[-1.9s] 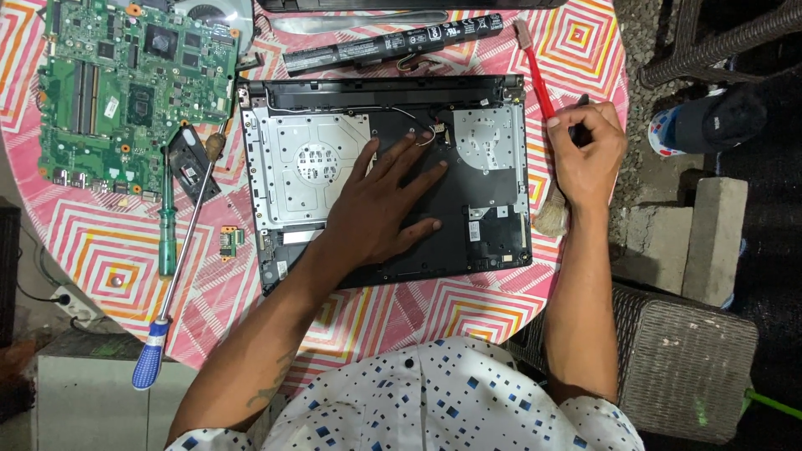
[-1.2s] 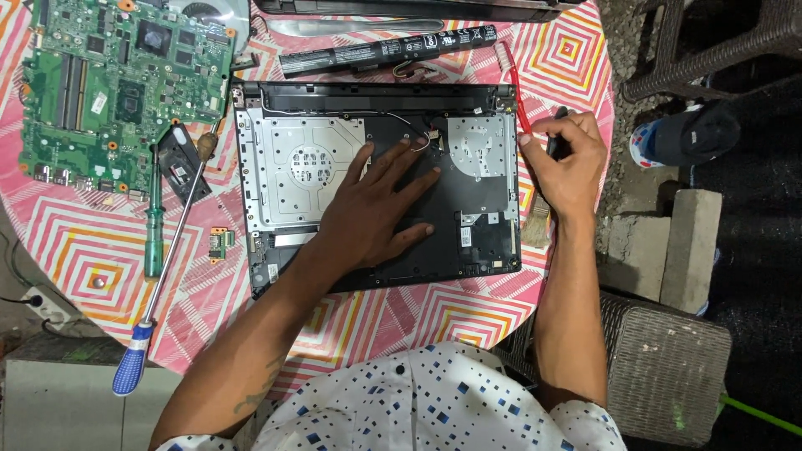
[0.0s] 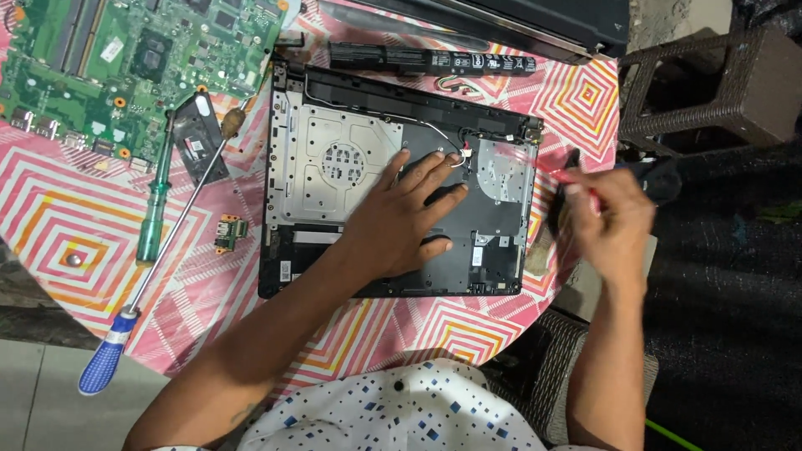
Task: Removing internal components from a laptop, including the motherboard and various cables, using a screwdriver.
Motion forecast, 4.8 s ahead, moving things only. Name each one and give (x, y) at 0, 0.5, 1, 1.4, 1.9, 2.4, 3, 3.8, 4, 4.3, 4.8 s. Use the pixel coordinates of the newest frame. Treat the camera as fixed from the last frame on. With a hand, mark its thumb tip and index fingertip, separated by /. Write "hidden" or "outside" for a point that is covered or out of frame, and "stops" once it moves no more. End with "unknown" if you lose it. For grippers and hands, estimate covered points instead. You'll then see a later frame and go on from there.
red toothbrush: (553, 173) (533, 174) (532, 177) (555, 173) (570, 171) (572, 178) (556, 192) (561, 177) (567, 175) (563, 181) (556, 162)
right hand: (577, 187)/(569, 175) (566, 191)/(564, 183) (563, 191)/(564, 185) (580, 192)/(582, 190) (587, 194)/(589, 189) (581, 199)/(589, 194) (553, 207)/(566, 196) (565, 200)/(568, 193) (572, 197)/(575, 188) (570, 199)/(572, 189) (556, 187)/(562, 173)

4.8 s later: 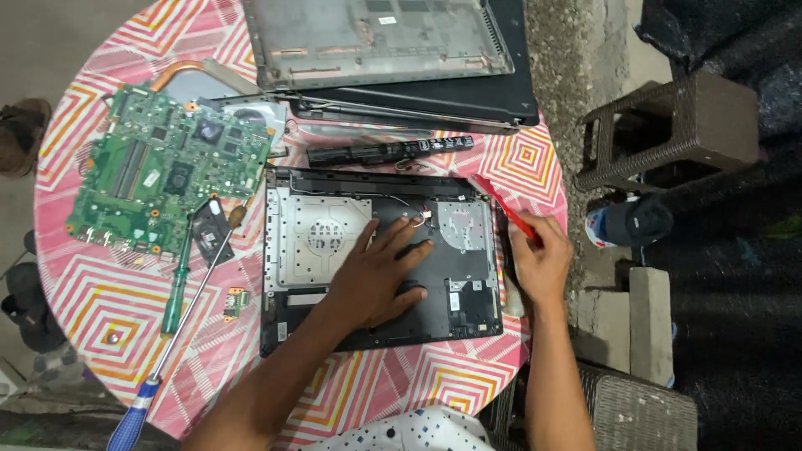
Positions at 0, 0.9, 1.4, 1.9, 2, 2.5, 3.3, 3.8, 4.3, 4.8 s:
red toothbrush: (508, 210) (468, 191) (526, 215) (522, 212) (516, 213) (529, 215) (544, 208) (537, 194) (537, 189) (518, 197)
right hand: (513, 231)/(514, 219) (491, 206)/(491, 197) (544, 230)/(549, 231) (541, 225)/(545, 221) (536, 224)/(540, 222) (543, 222)/(553, 222) (560, 222)/(567, 227) (553, 202)/(569, 213) (551, 197)/(564, 204) (531, 202)/(544, 205)

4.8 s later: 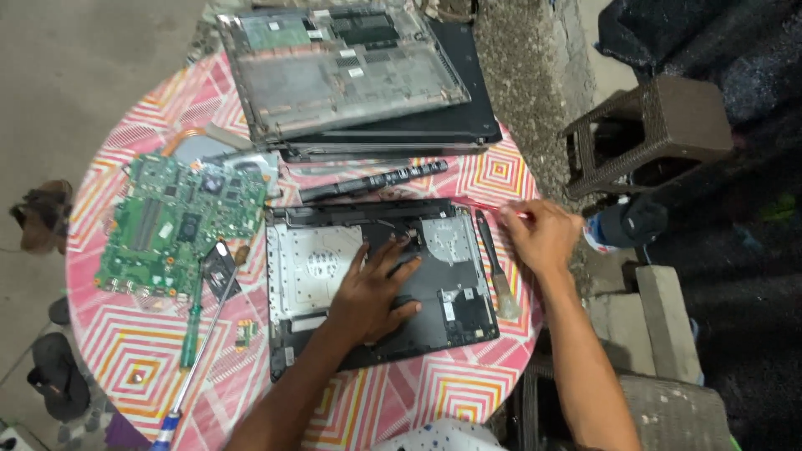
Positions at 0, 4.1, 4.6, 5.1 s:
red toothbrush: (491, 208) (433, 282) stops
long screwdriver with blue and white handle: (197, 360) (214, 312) (176, 328) (285, 278)
left hand: (423, 303)/(419, 257) (205, 324)/(206, 312) (190, 306)/(199, 300) (285, 271)/(299, 265)

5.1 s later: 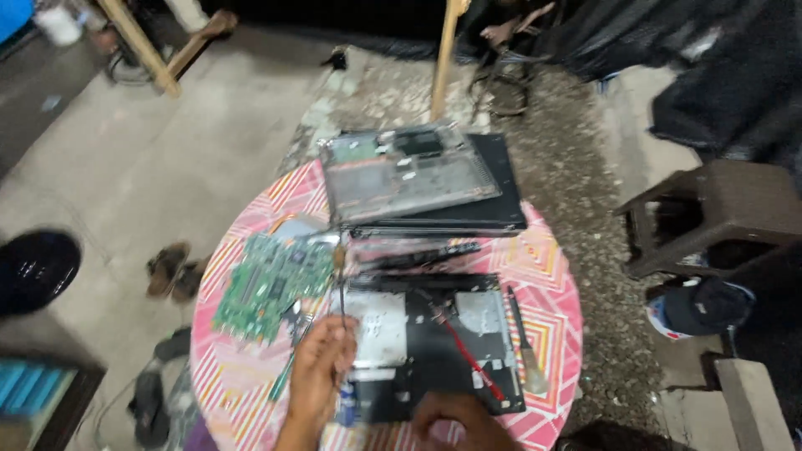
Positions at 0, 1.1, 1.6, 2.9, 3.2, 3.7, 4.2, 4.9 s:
long screwdriver with blue and white handle: (343, 336) (621, 310) (601, 283) (552, 240) (541, 233) (545, 228) (536, 229) (536, 230)
left hand: (344, 330)/(354, 326) (537, 322)/(528, 276) (548, 339)/(519, 275) (528, 315)/(520, 292) (476, 273)/(475, 271) (465, 284)/(460, 280) stops
right hand: (416, 434)/(418, 436) (692, 339)/(719, 318) (664, 291)/(699, 280) (597, 219)/(622, 200) (604, 204)/(605, 191) (599, 193)/(611, 181) (590, 197)/(603, 183) (579, 191)/(599, 186)

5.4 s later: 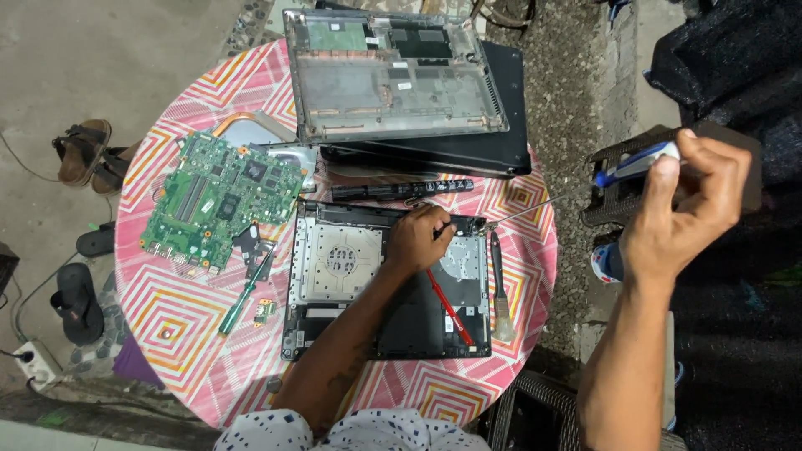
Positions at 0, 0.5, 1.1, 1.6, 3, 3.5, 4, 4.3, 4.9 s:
long screwdriver with blue and white handle: (579, 188) (589, 186) (601, 191) (592, 195) (521, 187) (306, 133) (306, 131) (303, 129) (293, 145)
left hand: (452, 228)/(447, 224) (454, 228)/(447, 222) (453, 229)/(446, 218) (453, 231)/(445, 229) (451, 226)/(451, 202) (300, 196)/(308, 187) (308, 191)/(313, 186) (307, 190)/(312, 190) (310, 198)/(312, 199)
right hand: (673, 156)/(675, 139) (683, 157)/(680, 139) (673, 154)/(684, 144) (669, 155)/(679, 146) (574, 165)/(624, 139) (282, 101)/(300, 50) (284, 98)/(299, 49) (283, 101)/(288, 53) (275, 127)/(249, 80)

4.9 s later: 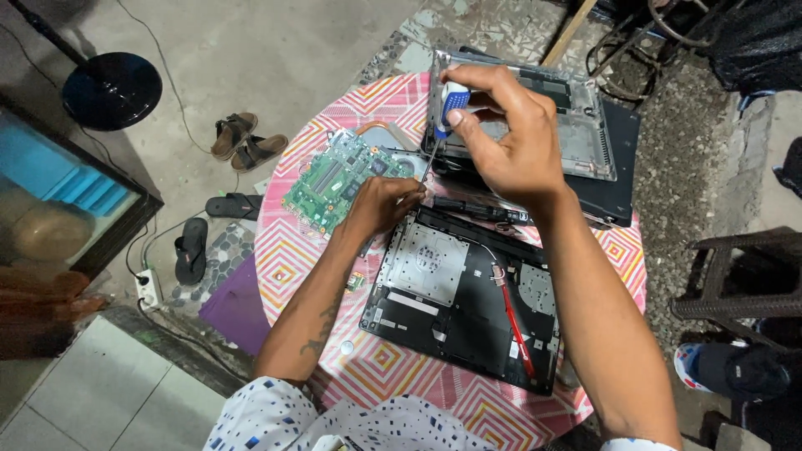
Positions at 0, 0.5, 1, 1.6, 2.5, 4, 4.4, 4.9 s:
long screwdriver with blue and white handle: (437, 142) (443, 138) (441, 137) (445, 133) (441, 127) (448, 105) (449, 108) (444, 96)
left hand: (423, 196)/(425, 197) (422, 187)/(415, 199) (422, 187)/(418, 193) (422, 185)/(420, 194) (419, 185)/(421, 186) (442, 111)/(439, 95) (446, 110)/(432, 80) (431, 106)/(426, 86)
right hand: (455, 112)/(449, 76) (459, 102)/(460, 69) (458, 104)/(460, 68) (459, 96)/(468, 61) (453, 87)/(460, 51) (453, 71)/(464, 55) (465, 69)/(470, 52) (469, 63)/(463, 53)

